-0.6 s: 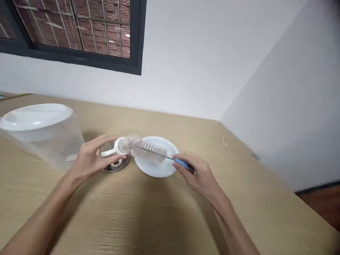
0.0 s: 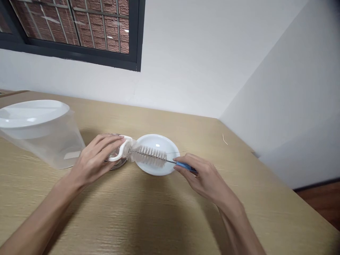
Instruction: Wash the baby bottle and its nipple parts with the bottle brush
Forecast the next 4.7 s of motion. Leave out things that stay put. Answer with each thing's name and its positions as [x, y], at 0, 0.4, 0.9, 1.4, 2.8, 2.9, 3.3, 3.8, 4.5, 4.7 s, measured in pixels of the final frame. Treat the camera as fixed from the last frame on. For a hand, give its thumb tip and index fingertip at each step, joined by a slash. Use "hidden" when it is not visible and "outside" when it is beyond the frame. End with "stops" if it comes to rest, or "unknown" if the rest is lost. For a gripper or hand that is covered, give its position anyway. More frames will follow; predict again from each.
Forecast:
clear baby bottle with white handles: [119, 149] [121, 151] [123, 152] [126, 153] [120, 153] stops
bottle brush with blue handle: [161, 159] [164, 163] [164, 167] [165, 164] [163, 155] [162, 152] [161, 153] stops
left hand: [117, 154]/[125, 141] [119, 156]/[130, 143] [117, 157]/[131, 146] [122, 159]/[134, 146] [125, 159]/[131, 145] stops
right hand: [177, 167]/[173, 163] [177, 168]/[176, 173] [177, 167]/[179, 182] [174, 171]/[175, 156] [193, 150]/[192, 160] [191, 152]/[189, 145] [190, 152]/[187, 157] [184, 155]/[185, 150] [187, 152]/[186, 157] [187, 151]/[187, 163]

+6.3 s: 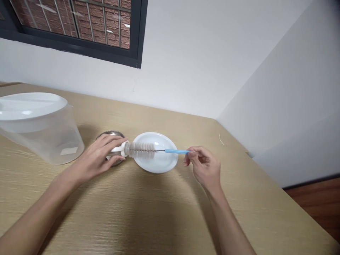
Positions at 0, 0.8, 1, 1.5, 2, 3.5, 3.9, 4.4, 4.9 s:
right hand: [188, 150]/[186, 154] [182, 153]/[183, 147] [184, 151]/[182, 148] [187, 150]/[186, 161] [182, 153]/[183, 145] [193, 147]/[189, 144] [186, 150]/[182, 145] [186, 149]/[185, 161] [188, 151]/[184, 158]

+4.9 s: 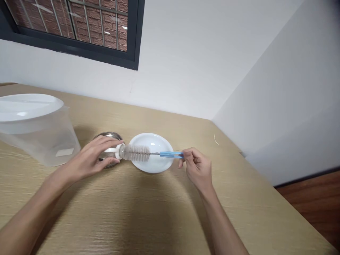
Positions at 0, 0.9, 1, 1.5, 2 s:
clear baby bottle with white handles: [110, 152] [111, 148] [111, 147] [107, 146] [125, 164]
bottle brush with blue handle: [154, 154] [156, 149] [157, 148] [175, 135] [179, 141]
left hand: [119, 160]/[124, 143] [117, 153]/[123, 139] [116, 152]/[122, 138] [118, 153]/[117, 136] [127, 167]/[131, 145]
right hand: [183, 150]/[178, 157] [182, 146]/[182, 162] [184, 145]/[183, 160] [205, 139]/[199, 147] [197, 147]/[194, 149]

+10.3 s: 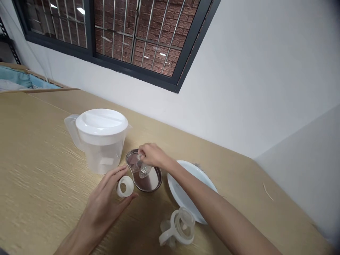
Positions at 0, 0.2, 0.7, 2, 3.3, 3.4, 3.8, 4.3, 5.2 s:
white screw collar ring: [125, 187] [125, 187] [127, 187] [194, 210] [194, 200] [194, 201] [188, 198] [186, 195] [183, 192]
clear silicone nipple: [140, 158] [141, 160] [131, 184] [194, 209] [195, 200] [195, 200] [188, 195] [185, 193] [183, 189]
left hand: [133, 189]/[127, 170] [133, 190]/[127, 174] [135, 194]/[129, 177] [203, 233]/[211, 197] [195, 210]/[207, 193] [195, 210]/[208, 194] [192, 208]/[203, 188] [192, 203]/[198, 188] [185, 196]/[194, 186]
right hand: [138, 158]/[140, 156] [147, 159]/[142, 155] [132, 188]/[130, 184] [210, 229]/[200, 203] [198, 202]/[202, 197] [196, 202]/[203, 199] [201, 197]/[198, 190] [193, 202]/[193, 193] [180, 189]/[188, 189]

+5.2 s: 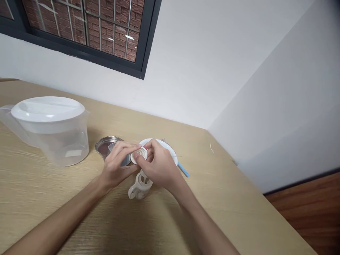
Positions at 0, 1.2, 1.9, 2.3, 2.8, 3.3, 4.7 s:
white screw collar ring: [139, 155] [156, 162] [145, 178] [145, 180] [145, 181] [148, 177] [146, 180]
clear silicone nipple: [139, 154] [160, 158] [147, 173] [147, 176] [148, 178] [152, 173] hidden
left hand: [142, 159]/[143, 148] [149, 181]/[144, 137] [143, 197]/[147, 169] [147, 196]/[146, 177] [150, 197]/[144, 179] [146, 194]/[141, 181] [147, 193]/[146, 176]
right hand: [136, 154]/[143, 153] [157, 156]/[156, 148] [144, 181]/[141, 172] [148, 186]/[141, 177] [151, 189]/[139, 182] [144, 184]/[147, 175] [154, 182]/[142, 190]

